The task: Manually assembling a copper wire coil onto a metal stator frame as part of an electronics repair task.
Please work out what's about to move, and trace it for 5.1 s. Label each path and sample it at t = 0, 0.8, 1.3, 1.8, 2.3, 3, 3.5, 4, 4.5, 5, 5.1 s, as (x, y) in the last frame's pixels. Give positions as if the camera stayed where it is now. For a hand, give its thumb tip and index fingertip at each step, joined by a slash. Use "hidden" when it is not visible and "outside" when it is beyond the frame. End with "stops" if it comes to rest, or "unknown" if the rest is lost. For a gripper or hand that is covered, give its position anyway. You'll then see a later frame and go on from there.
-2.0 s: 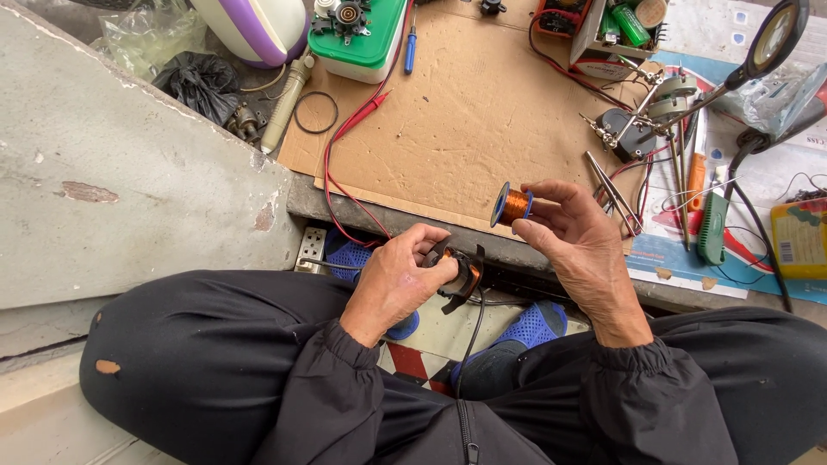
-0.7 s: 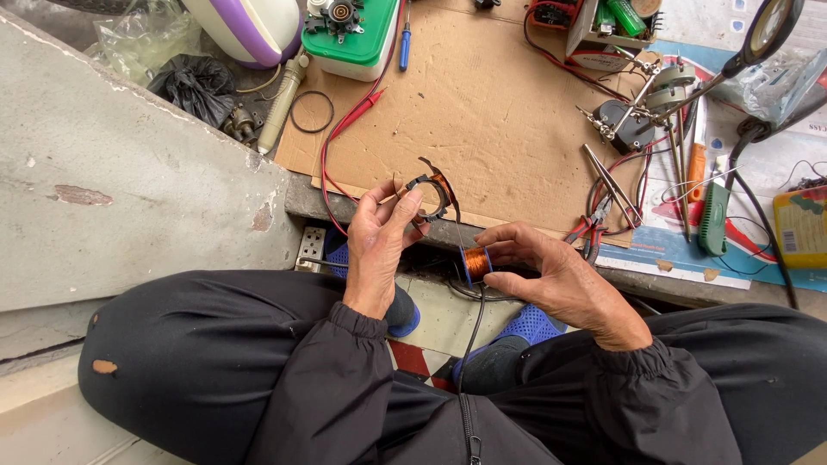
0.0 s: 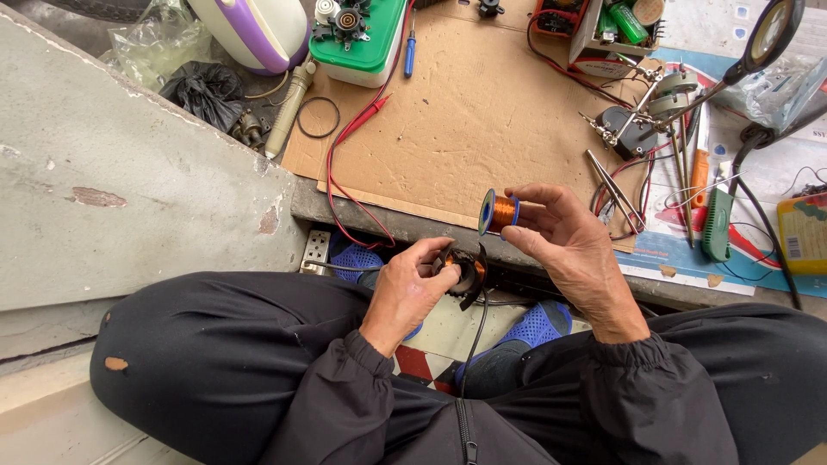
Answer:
blue spool of copper wire: (500, 212) (491, 250) (483, 273) (510, 254) (526, 200) (517, 190) (514, 198) (482, 271) (487, 233) (507, 195) (507, 195)
black ring stator frame with copper windings: (463, 273) (446, 202) (458, 200) (461, 187) (482, 225) (472, 253) (469, 255) (440, 210) (451, 233) (457, 259) (456, 259)
left hand: (461, 273)/(454, 243) (434, 197)/(431, 182) (449, 190)/(438, 179) (453, 181)/(437, 168) (484, 221)/(467, 204) (473, 238)/(463, 226) (467, 240)/(462, 232) (427, 205)/(424, 195) (445, 222)/(432, 209) (459, 237)/(461, 229) (457, 237)/(462, 230)
right hand: (506, 237)/(516, 193) (496, 269)/(497, 229) (497, 293)/(490, 252) (523, 275)/(522, 234) (537, 215)/(542, 174) (524, 198)/(539, 169) (517, 203)/(531, 177) (489, 285)/(483, 252) (500, 257)/(494, 206) (506, 212)/(522, 175) (507, 212)/(522, 175)

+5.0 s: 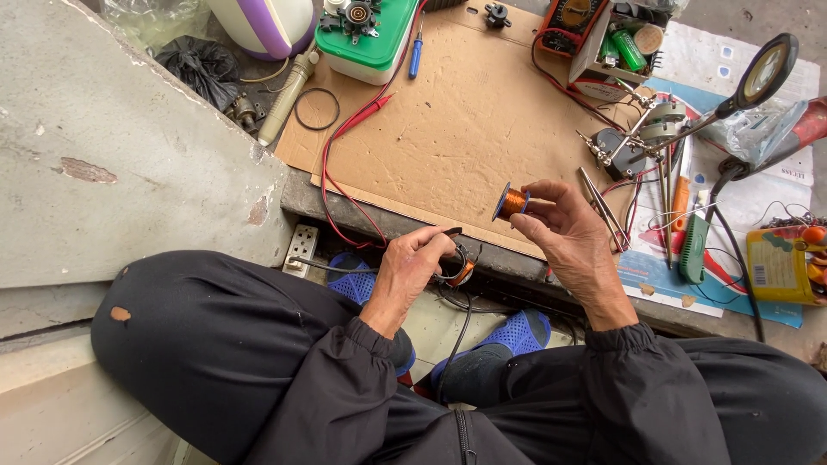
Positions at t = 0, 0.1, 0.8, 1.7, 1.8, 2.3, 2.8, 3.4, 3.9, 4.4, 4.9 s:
blue spool of copper wire: (512, 204) (512, 204) (473, 267) (481, 262) (480, 265) (481, 253) (507, 206) (502, 214) (481, 271) (475, 307) (480, 276)
black ring stator frame with copper windings: (454, 264) (454, 264) (439, 234) (436, 231) (435, 226) (435, 227) (453, 268) (459, 285) (452, 283) (425, 236) (435, 250)
left hand: (459, 242)/(460, 234) (457, 242)/(461, 235) (429, 209)/(439, 201) (418, 211)/(426, 219) (416, 209)/(423, 217) (425, 213)/(411, 214) (459, 258)/(453, 238) (480, 257)/(481, 257) (466, 244)/(466, 266) (416, 201)/(416, 217) (430, 223)/(423, 225)
right hand: (510, 221)/(528, 186) (511, 221)/(528, 187) (481, 284)/(477, 249) (498, 278)/(489, 239) (498, 281)/(489, 242) (496, 273)/(489, 227) (512, 227)/(527, 187) (500, 232)/(517, 193) (488, 290)/(484, 257) (487, 316)/(473, 294) (498, 295)/(484, 251)

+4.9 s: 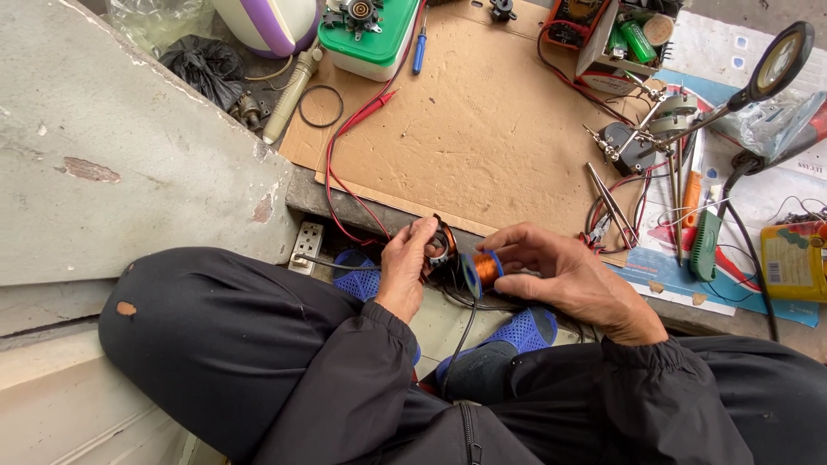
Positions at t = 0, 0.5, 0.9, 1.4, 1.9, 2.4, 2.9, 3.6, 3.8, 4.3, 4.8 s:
blue spool of copper wire: (483, 271) (507, 205) (499, 228) (478, 294) (498, 229) (505, 208) (499, 227) (515, 205) (524, 131) (513, 92) (496, 150)
black ring stator frame with copper windings: (439, 247) (468, 283) (450, 264) (425, 216) (454, 253) (469, 304) (461, 171) (465, 157) (466, 171) (464, 204) (437, 170)
left hand: (434, 220)/(428, 222) (482, 257)/(462, 247) (449, 218)/(450, 228) (414, 195)/(406, 197) (458, 239)/(445, 226) (476, 289)/(472, 271) (450, 138)/(454, 138) (462, 145)/(451, 130) (468, 160)/(451, 141) (471, 191)/(450, 179) (436, 151)/(439, 145)
right hand: (501, 290)/(487, 247) (507, 223)/(523, 185) (499, 245)/(511, 206) (491, 308)/(479, 279) (512, 258)/(513, 208) (508, 232)/(521, 190) (504, 249)/(507, 205) (537, 227)/(514, 182) (545, 166)/(536, 101) (522, 116)/(531, 68) (500, 168)/(502, 127)

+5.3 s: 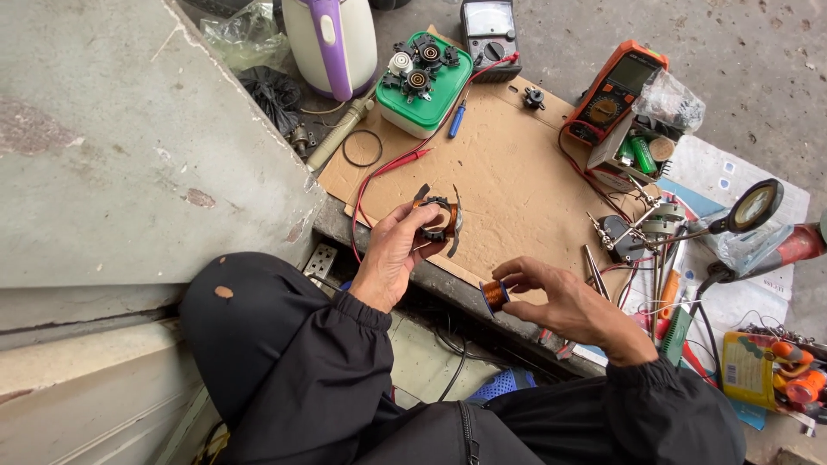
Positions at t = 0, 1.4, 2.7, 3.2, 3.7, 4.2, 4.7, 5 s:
blue spool of copper wire: (495, 296) (525, 203) (462, 316) (454, 317) (461, 310) (488, 269) (513, 236) (515, 238)
black ring stator frame with copper windings: (437, 223) (455, 268) (445, 263) (438, 254) (437, 253) (443, 264) (455, 291) (452, 308)
left hand: (436, 207)/(431, 203) (458, 264)/(446, 239) (438, 241)/(442, 243) (430, 242)/(436, 240) (435, 247)/(421, 233) (439, 251)/(429, 240) (460, 262)/(453, 266) (456, 278)/(472, 270)
right hand: (506, 309)/(494, 274) (525, 224)/(547, 185) (472, 337)/(465, 294) (468, 342)/(458, 307) (475, 340)/(470, 298) (490, 305)/(498, 250) (504, 261)/(532, 219) (508, 260)/(531, 222)

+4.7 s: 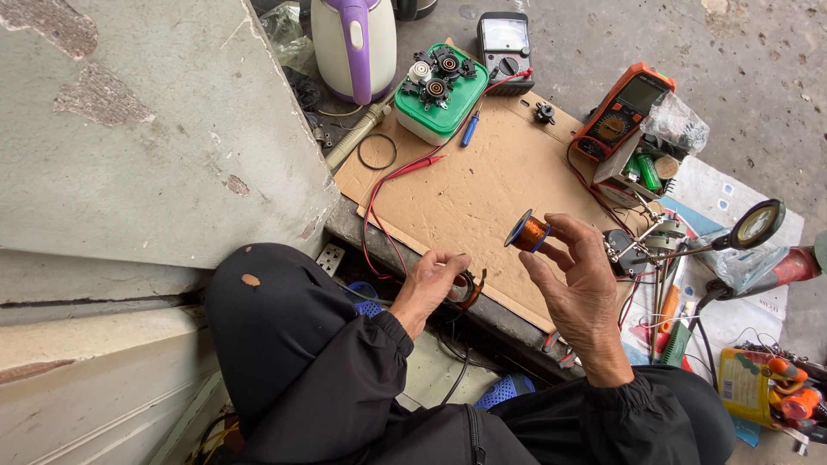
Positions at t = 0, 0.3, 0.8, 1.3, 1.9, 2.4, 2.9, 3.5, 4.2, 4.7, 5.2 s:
blue spool of copper wire: (529, 232) (529, 236) (497, 256) (495, 257) (503, 254) (500, 257) (477, 305) (491, 284) (509, 256) (501, 260) (497, 264)
black ring stator frame with copper windings: (463, 288) (461, 304) (462, 310) (459, 311) (467, 311) (462, 286) (462, 251) (461, 267) (464, 293) stops
left hand: (469, 260)/(461, 264) (467, 274)/(482, 268) (486, 245)/(484, 264) (485, 248)/(485, 268) (494, 256)/(491, 252) (474, 227)/(469, 239) (469, 238)/(453, 213) (458, 252)/(453, 231) (470, 273)/(483, 258) (476, 246)/(489, 255) (493, 253)/(491, 263)
right hand: (519, 257)/(548, 217) (521, 257)/(546, 220) (501, 278)/(495, 244) (502, 279)/(496, 250) (518, 253)/(505, 243) (500, 272)/(517, 240) (483, 320)/(485, 278) (496, 318)/(498, 267) (507, 283)/(530, 245) (497, 284)/(518, 245) (502, 298)/(522, 244)

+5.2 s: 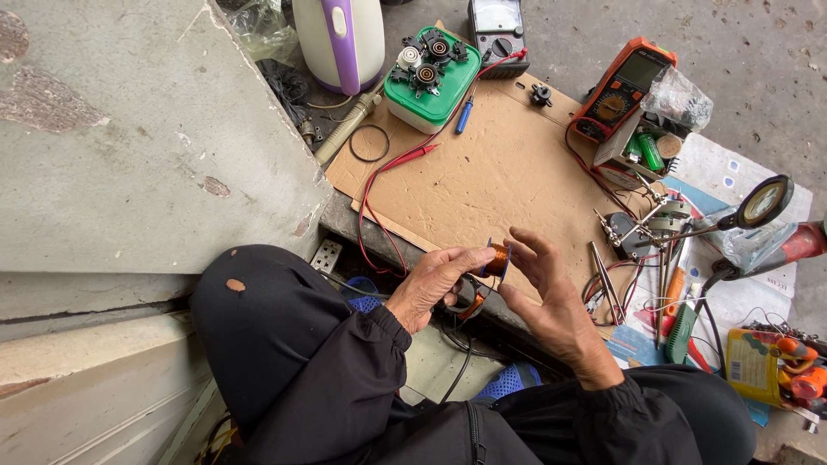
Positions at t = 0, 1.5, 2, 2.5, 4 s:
blue spool of copper wire: (495, 261) (476, 308) (473, 316) (504, 246) (478, 308)
black ring stator frame with copper windings: (465, 296) (458, 263) (461, 257) (467, 274) (465, 262)
left hand: (490, 250)/(489, 259) (458, 217)/(450, 233) (455, 231)/(446, 225) (472, 233)/(463, 238) (469, 225)/(459, 231)
right hand: (501, 295)/(519, 240) (474, 321)/(480, 287) (481, 322)/(468, 307) (502, 268)/(512, 229) (474, 325)/(486, 286)

